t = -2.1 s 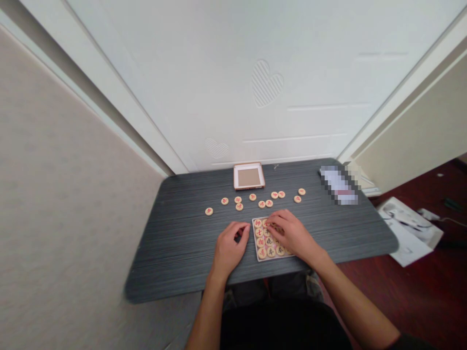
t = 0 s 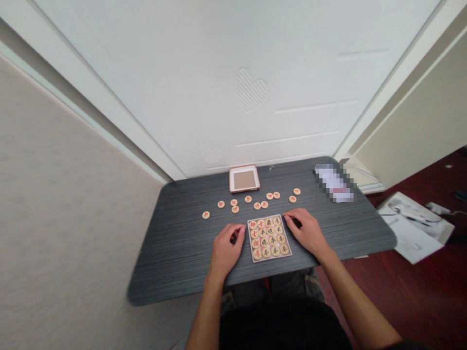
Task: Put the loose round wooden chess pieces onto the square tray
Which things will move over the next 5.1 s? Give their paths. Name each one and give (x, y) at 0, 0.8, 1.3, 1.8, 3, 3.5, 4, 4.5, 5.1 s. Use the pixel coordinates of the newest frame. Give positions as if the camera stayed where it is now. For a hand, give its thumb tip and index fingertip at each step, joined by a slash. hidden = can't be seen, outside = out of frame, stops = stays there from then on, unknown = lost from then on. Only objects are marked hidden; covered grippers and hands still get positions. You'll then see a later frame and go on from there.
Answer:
round wooden chess piece with red character: (233, 202) (233, 202) (234, 201) (229, 205) (236, 218) (245, 220) (248, 222) (247, 220) (249, 218)
left hand: (244, 230)/(247, 229) (237, 220)/(239, 212) (241, 217)/(240, 203) (236, 220)/(234, 208) (240, 221)/(238, 213) (250, 224)/(245, 217) (253, 224)/(246, 221) (248, 219)/(246, 218) (251, 222)/(248, 216)

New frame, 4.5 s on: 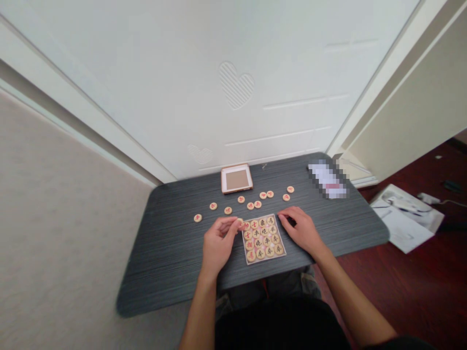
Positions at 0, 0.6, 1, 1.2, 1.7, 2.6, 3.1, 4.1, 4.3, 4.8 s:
round wooden chess piece with red character: (239, 222) (242, 220) (247, 221) (255, 226) (263, 232) (270, 224) (261, 224) stops
left hand: (240, 222)/(238, 221) (243, 225)/(240, 219) (248, 228)/(247, 221) (254, 231)/(252, 226) (264, 237)/(259, 234) (241, 234)/(243, 228) (244, 237)/(247, 230) stops
right hand: (282, 218)/(278, 218) (282, 217)/(278, 217) (282, 217)/(278, 217) (284, 218)/(279, 216) (269, 238)/(264, 230) (272, 225)/(268, 220) (263, 227)/(259, 222) (264, 226)/(260, 224) stops

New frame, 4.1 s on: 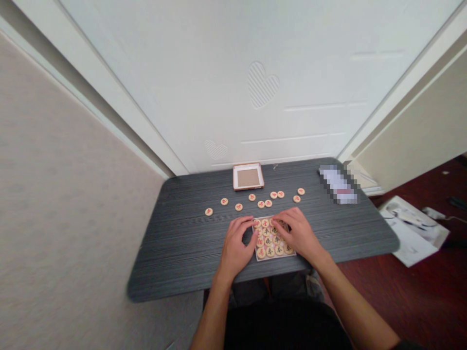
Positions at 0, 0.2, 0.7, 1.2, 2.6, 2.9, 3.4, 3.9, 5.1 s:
round wooden chess piece with red character: (301, 192) (301, 192) (301, 192) (301, 192) (306, 198) (306, 200) (290, 217) (275, 235) (277, 234)
left hand: (256, 232)/(259, 225) (256, 233)/(259, 226) (256, 232)/(259, 226) (256, 232)/(258, 226) (255, 231)/(257, 225) (255, 232)/(257, 226) (255, 230)/(257, 224) (276, 239)/(277, 233) (275, 234)/(276, 230)
right hand: (275, 224)/(271, 222) (274, 229)/(272, 224) (274, 228)/(272, 224) (289, 220)/(285, 218) (305, 202)/(304, 197) (306, 203)/(305, 201) (293, 223)/(290, 215) (279, 245)/(274, 236) (280, 243)/(273, 231)

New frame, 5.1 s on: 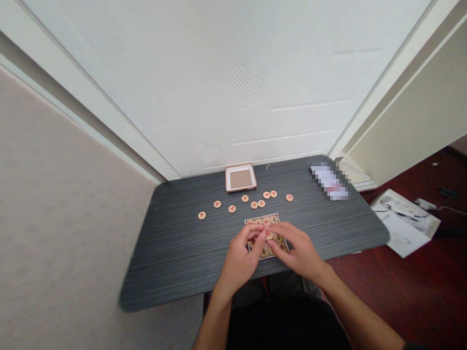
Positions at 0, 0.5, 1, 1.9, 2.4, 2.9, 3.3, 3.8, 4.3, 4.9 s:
round wooden chess piece with red character: (269, 234) (269, 232) (269, 231) (276, 227) (274, 220) stops
left hand: (266, 235)/(267, 231) (265, 236)/(267, 232) (267, 240)/(267, 231) (259, 236)/(262, 232) (251, 232)/(256, 228) (251, 233)/(259, 225) stops
right hand: (272, 243)/(264, 232) (272, 238)/(268, 234) (274, 237)/(272, 235) (278, 234)/(274, 227) (279, 222)/(278, 221) (276, 219)/(274, 218) (276, 220)/(274, 218) (269, 226)/(267, 219) stops

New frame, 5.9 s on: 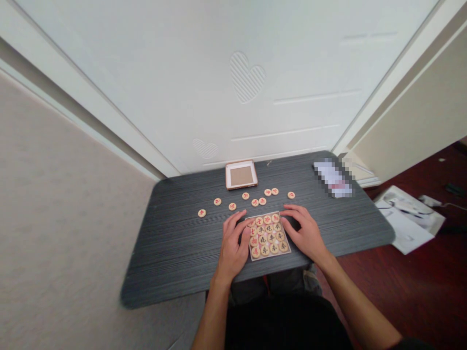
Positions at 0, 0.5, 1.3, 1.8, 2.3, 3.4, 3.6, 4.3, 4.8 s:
round wooden chess piece with red character: (201, 213) (205, 213) (211, 214) (236, 219) (246, 222) (254, 230) (257, 230) (266, 234) (262, 232)
left hand: (246, 230)/(254, 221) (218, 218)/(217, 210) (214, 217)/(209, 209) (240, 224)/(235, 215) (250, 227)/(245, 220) (257, 232)/(256, 229) (258, 231)/(258, 227) (259, 232)/(265, 225) (249, 230)/(250, 227)
right hand: (285, 221)/(281, 215) (291, 219)/(286, 216) (292, 218)/(286, 217) (292, 218)/(287, 216) (292, 218)/(287, 217) (293, 219)/(288, 218) (287, 228)/(282, 223) (269, 242)/(264, 236) (264, 240)/(264, 238)

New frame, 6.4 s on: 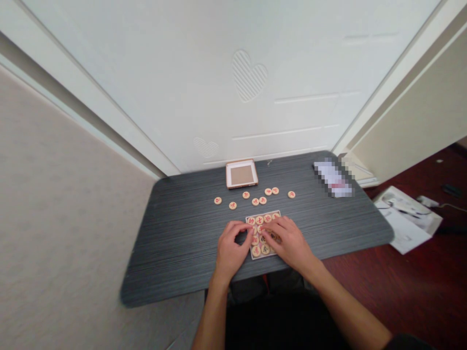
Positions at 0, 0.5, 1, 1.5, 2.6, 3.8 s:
round wooden chess piece with red character: (217, 200) (217, 200) (217, 200) (217, 200) (218, 201) (259, 220)
left hand: (251, 232)/(253, 229) (251, 231)/(252, 227) (253, 225)/(255, 219) (234, 215)/(235, 210) (221, 203)/(221, 200) (260, 223)/(260, 218)
right hand: (264, 234)/(262, 232) (289, 219)/(285, 216) (291, 218)/(286, 214) stops

